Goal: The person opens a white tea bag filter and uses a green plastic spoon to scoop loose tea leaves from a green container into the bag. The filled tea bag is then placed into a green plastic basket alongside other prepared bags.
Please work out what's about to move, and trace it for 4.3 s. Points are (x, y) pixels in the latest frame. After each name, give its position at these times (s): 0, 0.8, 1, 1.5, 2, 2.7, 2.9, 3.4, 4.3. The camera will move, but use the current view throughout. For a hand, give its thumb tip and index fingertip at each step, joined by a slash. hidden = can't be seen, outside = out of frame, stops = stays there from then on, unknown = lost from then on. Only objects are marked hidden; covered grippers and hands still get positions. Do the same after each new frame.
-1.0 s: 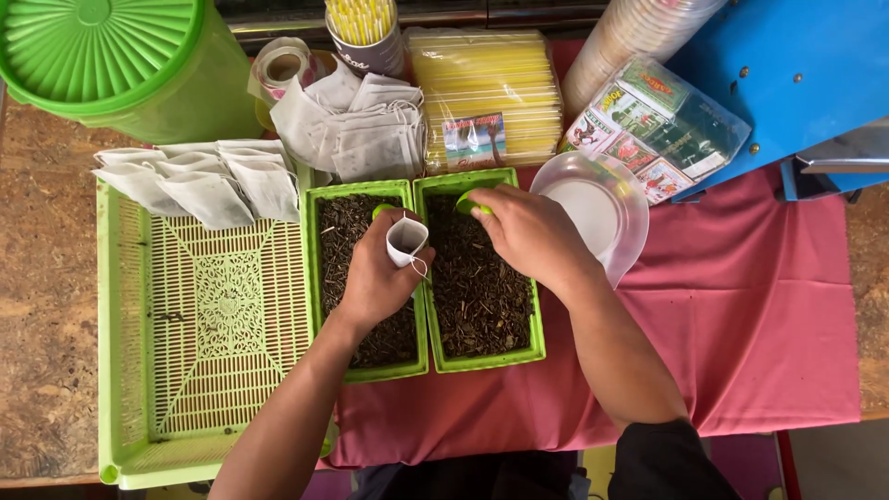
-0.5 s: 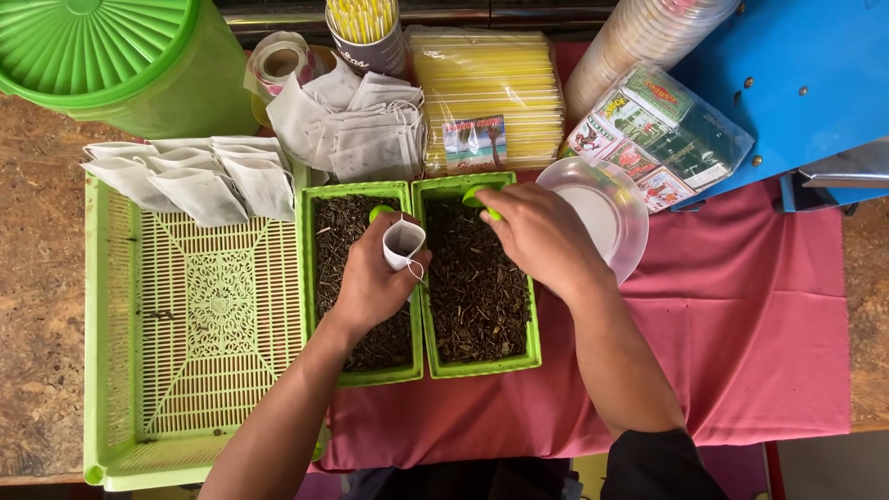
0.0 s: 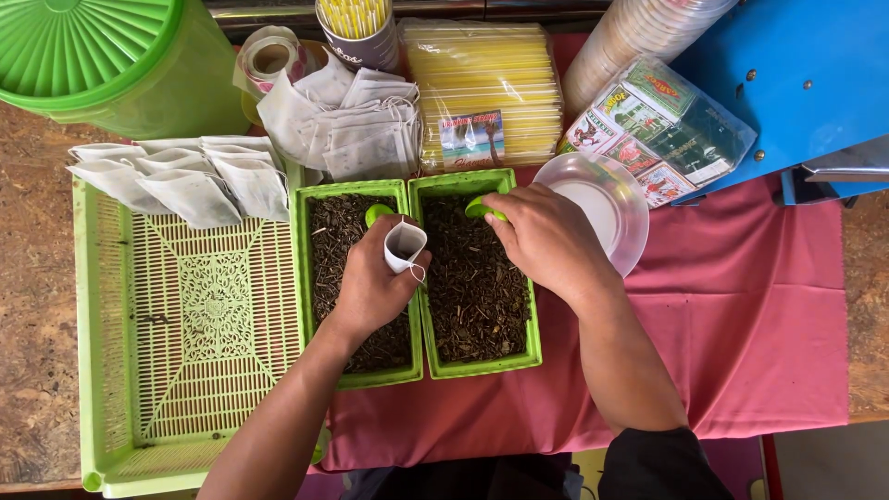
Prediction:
green plastic spoon: (481, 208) (477, 221) (474, 204) (480, 196) (468, 219) (470, 224) (468, 221) (470, 221) (501, 196)
right hand: (489, 213)/(484, 196) (485, 208)/(476, 206) (491, 197)/(480, 191) (490, 196)/(483, 186) (471, 206)/(470, 214) (475, 211)/(469, 220) (472, 204)/(464, 211) (474, 206)/(468, 213) (524, 167)/(510, 180)

